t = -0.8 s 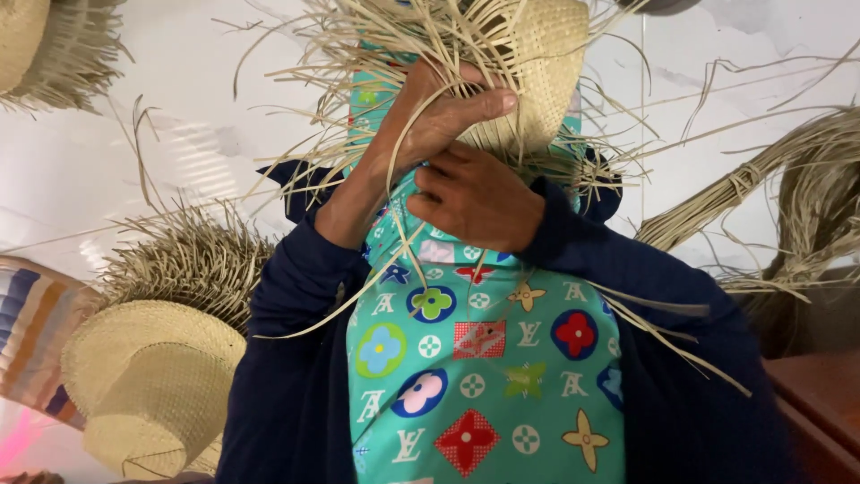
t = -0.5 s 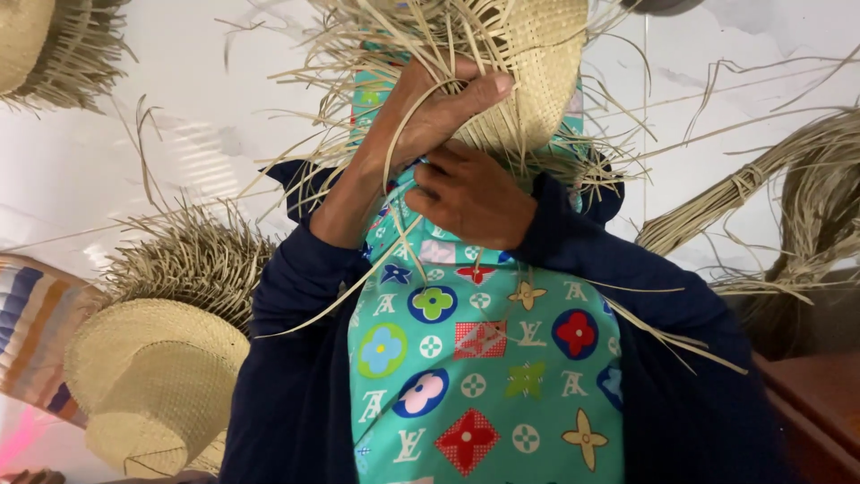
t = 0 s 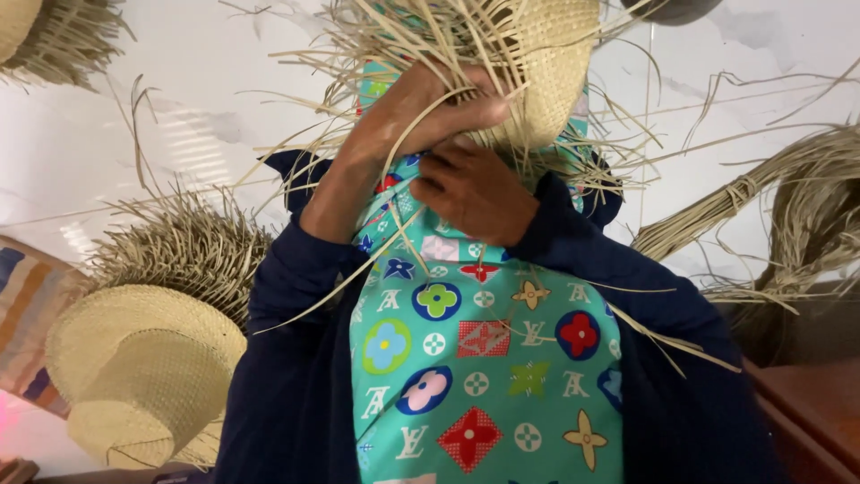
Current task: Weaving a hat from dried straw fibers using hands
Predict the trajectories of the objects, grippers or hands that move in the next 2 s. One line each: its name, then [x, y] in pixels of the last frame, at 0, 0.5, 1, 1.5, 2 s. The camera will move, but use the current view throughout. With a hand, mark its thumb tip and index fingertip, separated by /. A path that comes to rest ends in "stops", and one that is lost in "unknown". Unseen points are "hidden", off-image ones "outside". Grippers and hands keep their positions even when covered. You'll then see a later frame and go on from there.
left hand: [501, 110]/[497, 104] [455, 135]/[447, 135] [472, 127]/[462, 139] [477, 135]/[468, 145] [482, 125]/[483, 135]
right hand: [425, 197]/[421, 184] [424, 203]/[422, 193] [596, 103]/[551, 59] [526, 101]/[526, 98] [514, 123]/[490, 113]

